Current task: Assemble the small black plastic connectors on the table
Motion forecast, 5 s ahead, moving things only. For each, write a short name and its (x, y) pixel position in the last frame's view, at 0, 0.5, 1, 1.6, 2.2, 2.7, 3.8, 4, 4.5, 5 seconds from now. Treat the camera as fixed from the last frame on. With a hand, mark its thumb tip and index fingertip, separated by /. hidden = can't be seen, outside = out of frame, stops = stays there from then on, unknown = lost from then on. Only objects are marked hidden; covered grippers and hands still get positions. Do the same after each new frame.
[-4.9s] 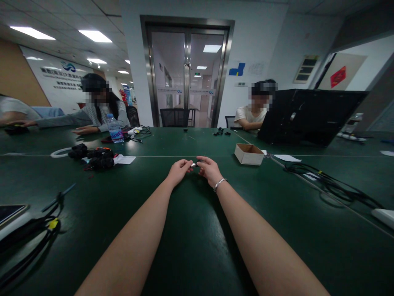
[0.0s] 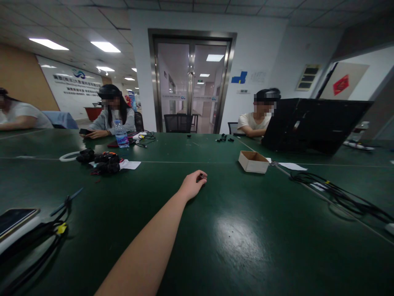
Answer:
small black plastic connector: (201, 177) (201, 176) (198, 175) (190, 170) (198, 173) stops
left hand: (206, 180)/(208, 177) (205, 180)/(206, 173) (203, 179)/(203, 172) (195, 171)/(194, 170) (195, 170)/(196, 172) (194, 169)/(196, 172) (198, 169)/(196, 174) (197, 168)/(195, 177) (194, 166)/(193, 176) (199, 169)/(196, 172)

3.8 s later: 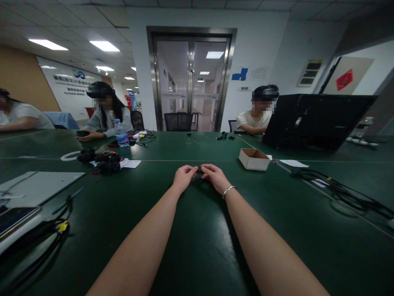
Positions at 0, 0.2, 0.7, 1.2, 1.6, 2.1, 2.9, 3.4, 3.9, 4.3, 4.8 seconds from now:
left hand: (198, 167)/(196, 172) (197, 166)/(195, 175) (194, 164)/(193, 174) (199, 167)/(196, 169) (201, 170)/(197, 169) (200, 169)/(197, 174) (200, 174)/(197, 171) stops

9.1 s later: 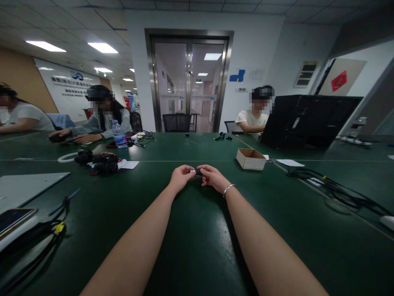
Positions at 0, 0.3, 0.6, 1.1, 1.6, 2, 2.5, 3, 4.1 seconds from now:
left hand: (196, 173)/(194, 171) (196, 173)/(194, 170) (197, 173)/(194, 171) (196, 172)/(195, 170) (196, 172)/(194, 170) (197, 172)/(195, 170) (196, 172)/(195, 170) (196, 172)/(194, 170) (195, 163)/(194, 165)

